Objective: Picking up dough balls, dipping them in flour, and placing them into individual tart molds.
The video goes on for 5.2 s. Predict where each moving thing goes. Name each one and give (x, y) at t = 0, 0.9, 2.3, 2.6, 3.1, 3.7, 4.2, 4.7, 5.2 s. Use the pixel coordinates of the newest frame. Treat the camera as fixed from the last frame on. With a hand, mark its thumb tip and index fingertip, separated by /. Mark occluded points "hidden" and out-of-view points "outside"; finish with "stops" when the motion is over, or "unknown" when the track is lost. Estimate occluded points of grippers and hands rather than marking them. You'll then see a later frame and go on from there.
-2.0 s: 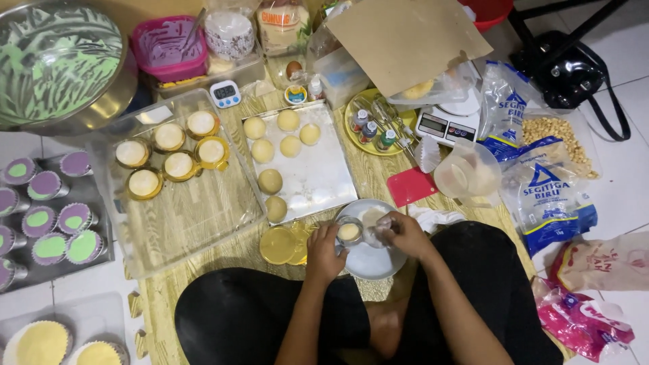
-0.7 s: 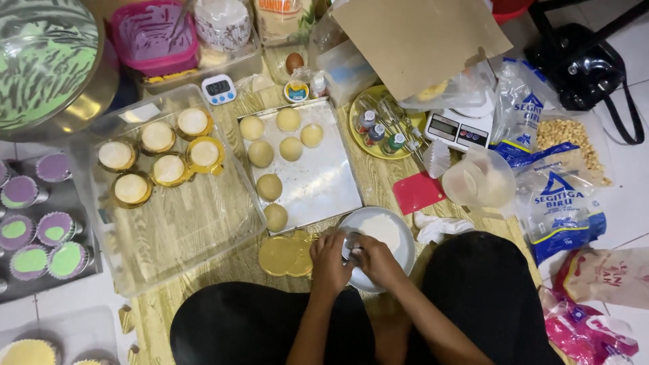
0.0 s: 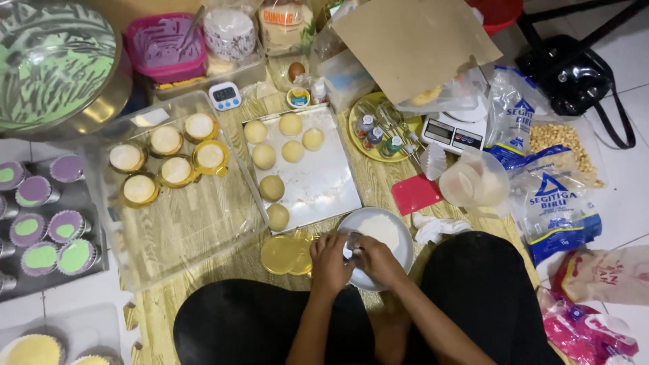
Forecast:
left hand: (353, 262)/(348, 234) (354, 262)/(348, 233) (356, 276)/(350, 240) (356, 275)/(351, 240) (353, 270)/(352, 241) (348, 267)/(351, 241) stops
right hand: (358, 251)/(350, 243) (359, 247)/(356, 244) (366, 250)/(365, 244) (352, 257)/(352, 254) (357, 256)/(355, 253) (353, 262)/(349, 257) (354, 259)/(353, 254) (353, 260)/(351, 256) (350, 261)/(348, 256)

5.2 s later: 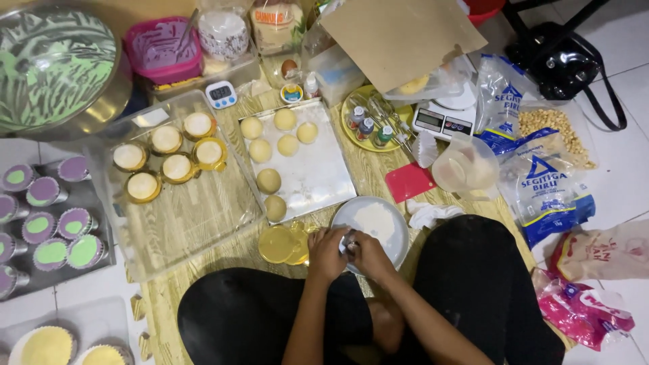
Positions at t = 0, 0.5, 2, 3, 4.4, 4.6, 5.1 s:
small metal cup press: (350, 242) (349, 245) (351, 242) (396, 223) (350, 246) stops
left hand: (345, 255)/(349, 228) (344, 254)/(349, 230) (345, 257)/(348, 229) (354, 266)/(346, 225) (347, 258)/(352, 232) stops
right hand: (347, 247)/(345, 243) (347, 246)/(345, 242) (350, 248)/(349, 244) (402, 217)/(401, 214) (347, 247)/(346, 244) stops

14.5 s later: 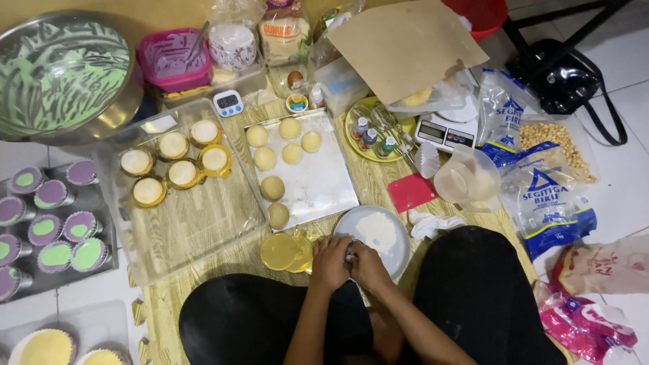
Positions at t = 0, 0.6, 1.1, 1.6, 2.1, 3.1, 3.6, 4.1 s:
metal ring mold: hidden hidden hidden hidden (350, 256) (342, 238) (303, 236) (308, 240)
small metal cup press: (351, 254) (350, 257) (352, 255) (352, 255) (353, 254) (379, 258) (350, 257) (352, 249)
left hand: (348, 266)/(353, 240) (347, 264)/(352, 240) (347, 265)/(352, 240) (348, 266)/(352, 240) (351, 267)/(352, 241) (349, 253)/(335, 228) (316, 246)/(292, 226) (311, 257)/(298, 228)
right hand: (348, 258)/(346, 255) (344, 256)/(345, 256) (348, 255)/(348, 254) (349, 255)/(348, 253) (353, 256)/(351, 253) (385, 260)/(382, 251) (350, 260)/(347, 251) (357, 249)/(352, 240)

